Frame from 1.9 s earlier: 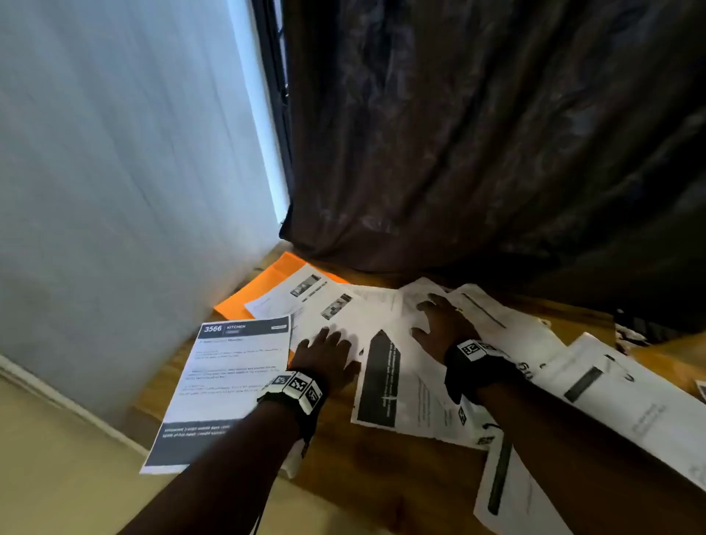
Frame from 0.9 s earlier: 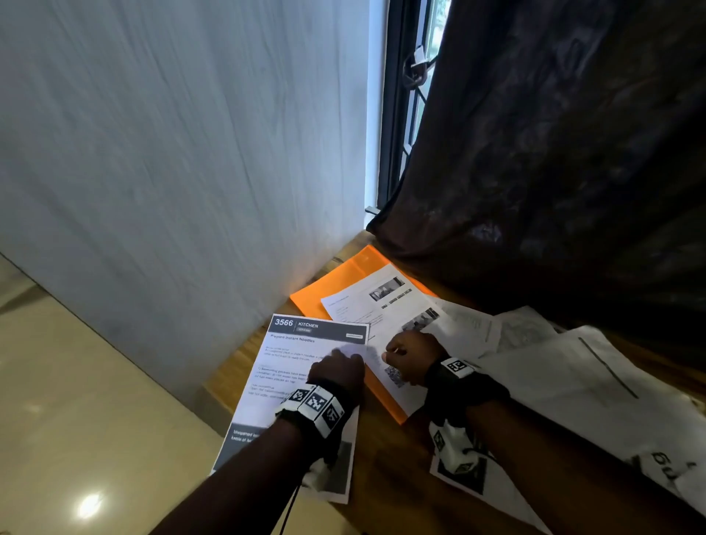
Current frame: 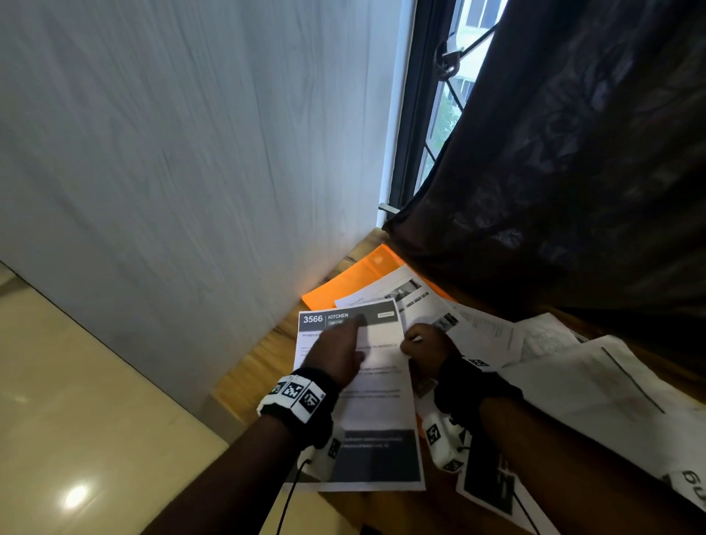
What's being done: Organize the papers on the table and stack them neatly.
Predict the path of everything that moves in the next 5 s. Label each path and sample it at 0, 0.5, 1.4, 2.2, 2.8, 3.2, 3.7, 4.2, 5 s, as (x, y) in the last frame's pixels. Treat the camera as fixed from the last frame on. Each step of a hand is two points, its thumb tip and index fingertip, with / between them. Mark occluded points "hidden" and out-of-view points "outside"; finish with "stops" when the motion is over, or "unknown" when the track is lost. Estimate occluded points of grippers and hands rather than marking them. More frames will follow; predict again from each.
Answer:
3566 Kitchen instruction sheet: (355, 392) (422, 355) (548, 413) (562, 419) (565, 418) (560, 435) (607, 465) (651, 534) hidden
sheet with QR code and two wide photos: (414, 306) (414, 306) (399, 328) (396, 336) (399, 330) (405, 326) (489, 382) (543, 433) (603, 480)
left hand: (361, 351)/(365, 317) (392, 345)/(374, 315) (425, 351)/(395, 345) (413, 363)/(357, 336) (372, 343)/(352, 331) (369, 319)/(371, 308) (447, 354)/(456, 338) (497, 386)/(509, 372) (506, 364)/(514, 343)
right hand: (402, 347)/(403, 347) (479, 332)/(478, 333) (576, 407)/(574, 396) (586, 419)/(582, 410) (594, 419)/(590, 409) (606, 453)/(600, 441) (606, 477)/(606, 460) (647, 492)/(640, 478) outside

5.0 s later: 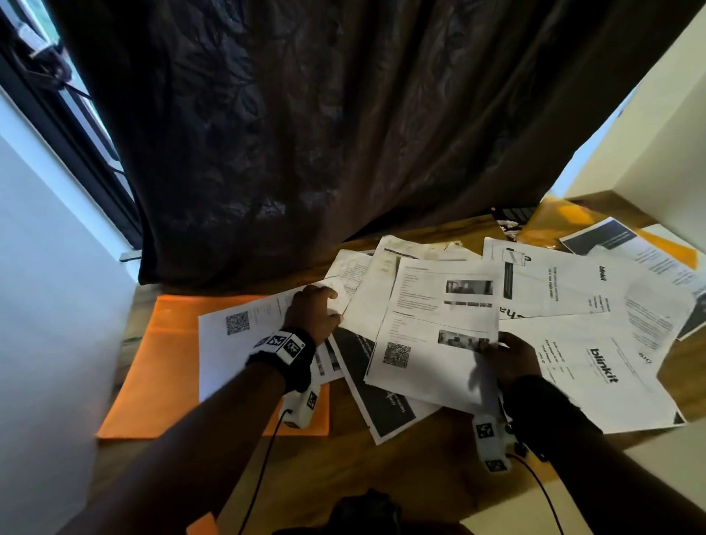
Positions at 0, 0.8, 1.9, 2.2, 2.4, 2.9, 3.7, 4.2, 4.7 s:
sheet with QR code and two wide photos: (438, 331) (441, 337) (524, 297) (551, 280) hidden hidden hidden hidden hidden
creased sheet with yellow table and blue stripe: (381, 281) (396, 274) (460, 307) (512, 311) (530, 312) (532, 325) (657, 373) (679, 385) (621, 353)
Blinkit printed sheet: (585, 370) (585, 370) (585, 370) (585, 370) (585, 370) (585, 370) (542, 391) (550, 375) hidden
left hand: (340, 316)/(334, 294) (383, 299)/(353, 274) (434, 289)/(426, 250) (468, 295)/(467, 242) (473, 306)/(480, 265) (489, 307)/(480, 302) (558, 344)/(539, 312) (553, 328)/(542, 307) (590, 317)/(582, 309)
right hand: (474, 347)/(481, 348) (478, 352)/(482, 354) (545, 337)/(543, 335) (566, 346)/(563, 342) (574, 348)/(570, 345) (587, 355)/(577, 352) outside outside (672, 391)/(668, 384)

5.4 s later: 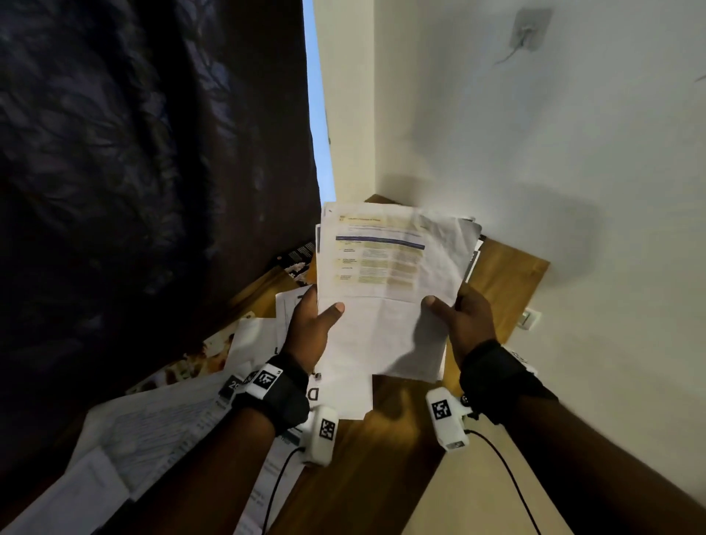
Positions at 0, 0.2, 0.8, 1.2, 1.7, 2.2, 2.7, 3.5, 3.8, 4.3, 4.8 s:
creased sheet with yellow table and blue stripe: (388, 292) (380, 292) (362, 303) (378, 349) (384, 399) (373, 403) (357, 360) hidden hidden hidden hidden
2945 Bedroom instruction sheet: (199, 436) (199, 436) (199, 436) (224, 503) (206, 518) (185, 491) (257, 427) (269, 355) (278, 359) (284, 389) (307, 413)
sheet with QR code, wide photo and small photo: (72, 496) (72, 496) (72, 496) (72, 496) (72, 496) (72, 496) (72, 496) (72, 496) (72, 496) (72, 496) outside
left hand: (341, 306)/(340, 281) (336, 307)/(329, 285) (318, 312)/(320, 294) (239, 438)/(196, 406) (218, 458)/(173, 419) (178, 435)/(180, 405) (235, 383)/(235, 364) (223, 343)/(222, 328) (243, 367)/(236, 345) (204, 426)/(205, 403) outside/(39, 490)
right hand: (427, 299)/(432, 283) (416, 288)/(426, 271) (410, 299)/(409, 292) (414, 350)/(424, 355) (427, 405)/(435, 415) (419, 403)/(430, 420) (352, 388)/(353, 385) (336, 337)/(337, 331) (327, 356)/(342, 334) (337, 374)/(335, 374) (346, 408)/(358, 405)

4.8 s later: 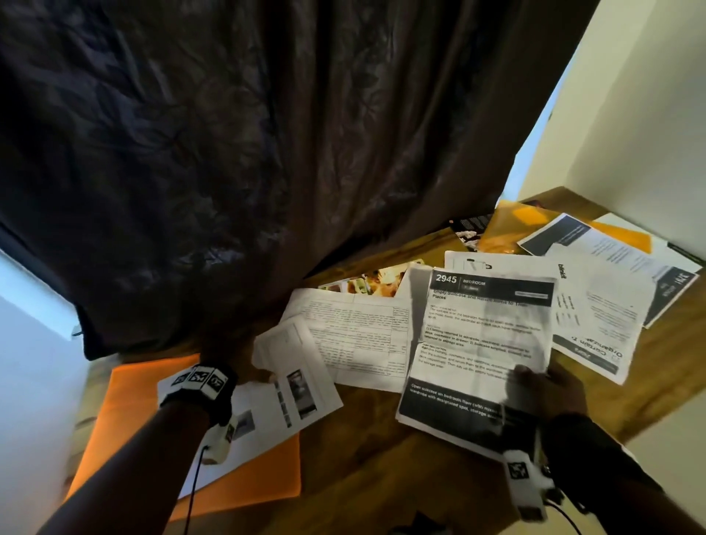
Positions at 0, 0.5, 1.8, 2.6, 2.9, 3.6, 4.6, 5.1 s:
2945 Bedroom instruction sheet: (480, 355) (494, 371) hidden hidden hidden hidden hidden hidden
sheet with QR code, wide photo and small photo: (259, 403) (287, 377) (486, 355) (501, 373) (502, 377) (560, 354) hidden hidden
sheet with dense text table: (353, 336) (353, 336) (353, 336) (344, 323) (353, 312) (500, 348) (534, 354) (595, 285)
left hand: (280, 377)/(266, 328) (273, 315)/(271, 298) (443, 319)/(439, 306) (399, 357)/(390, 331) (400, 309)/(400, 297) (436, 388)/(463, 387) (468, 341)/(463, 321) (492, 300)/(492, 281)
right hand: (513, 368)/(521, 371) (529, 381)/(535, 380) (530, 372)/(527, 365) (547, 390)/(547, 386) (549, 394)/(550, 390) (545, 390)/(542, 388) (548, 410)/(550, 383) (585, 352)/(605, 332)

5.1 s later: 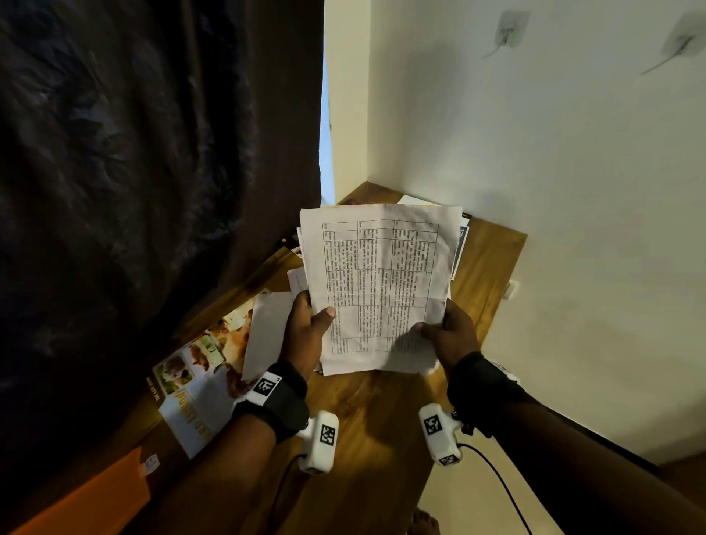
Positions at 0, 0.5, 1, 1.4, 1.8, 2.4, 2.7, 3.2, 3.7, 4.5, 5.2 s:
sheet with dense text table: (378, 289) (385, 298) (385, 301) (381, 297) (395, 306) (433, 284) (452, 276) (458, 277) (467, 272) hidden hidden
Blinkit printed sheet: (298, 281) (298, 281) (298, 281) (298, 281) (298, 281) (347, 283) (352, 277) (355, 270) (346, 251) (411, 284) (407, 260)
left hand: (331, 312)/(326, 293) (346, 312)/(341, 290) (352, 312)/(350, 293) (352, 303)/(351, 285) (361, 334)/(358, 314) (360, 320)/(347, 294) (356, 317)/(347, 301) (356, 312)/(352, 297) (345, 267)/(342, 271) (432, 282)/(434, 290) (377, 254)/(375, 247)
right hand: (415, 325)/(421, 302) (417, 313)/(425, 297) (422, 312)/(427, 298) (423, 317)/(423, 305) (428, 328)/(424, 322) (463, 307)/(463, 303) (480, 303)/(481, 300) (484, 304)/(486, 300) (490, 302)/(493, 301) (442, 283)/(441, 299) (442, 280)/(439, 268)

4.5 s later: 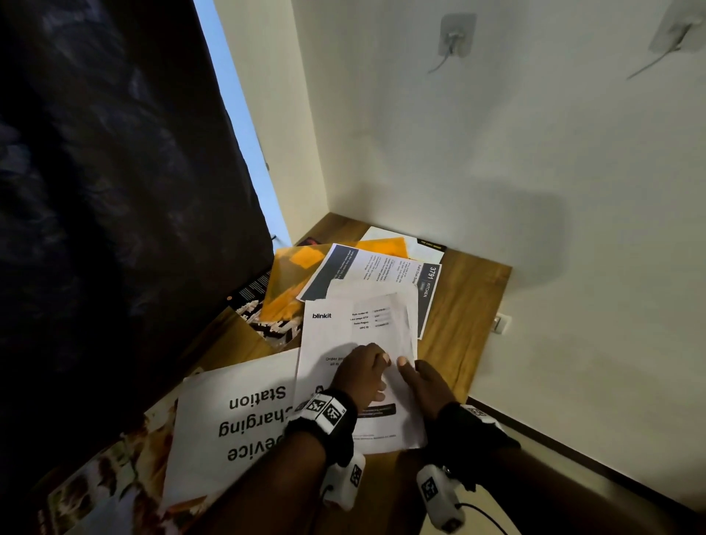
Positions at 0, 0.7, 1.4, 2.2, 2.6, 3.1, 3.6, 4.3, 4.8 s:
Blinkit printed sheet: (359, 364) (352, 333) (337, 305) (391, 315) (393, 339) (419, 343) (383, 357) (400, 399) (407, 403)
Device Charging Station sign: (237, 425) (237, 425) (237, 425) (256, 423) (243, 432) (217, 411) (313, 341) (356, 356) (364, 352)
left hand: (387, 357)/(389, 368) (314, 331)/(314, 318) (280, 310)/(282, 293) (265, 423)/(262, 394) (292, 465)/(289, 429) (266, 390)/(266, 389) (356, 327)/(352, 340) (363, 354)/(352, 318) (331, 359)/(309, 324)
right hand: (398, 357)/(401, 374) (399, 352)/(395, 337) (374, 301)/(376, 284) (421, 323)/(424, 322) (425, 354)/(428, 352) (453, 361)/(457, 359) (400, 351)/(400, 348) (393, 343)/(398, 339) (401, 330)/(405, 338)

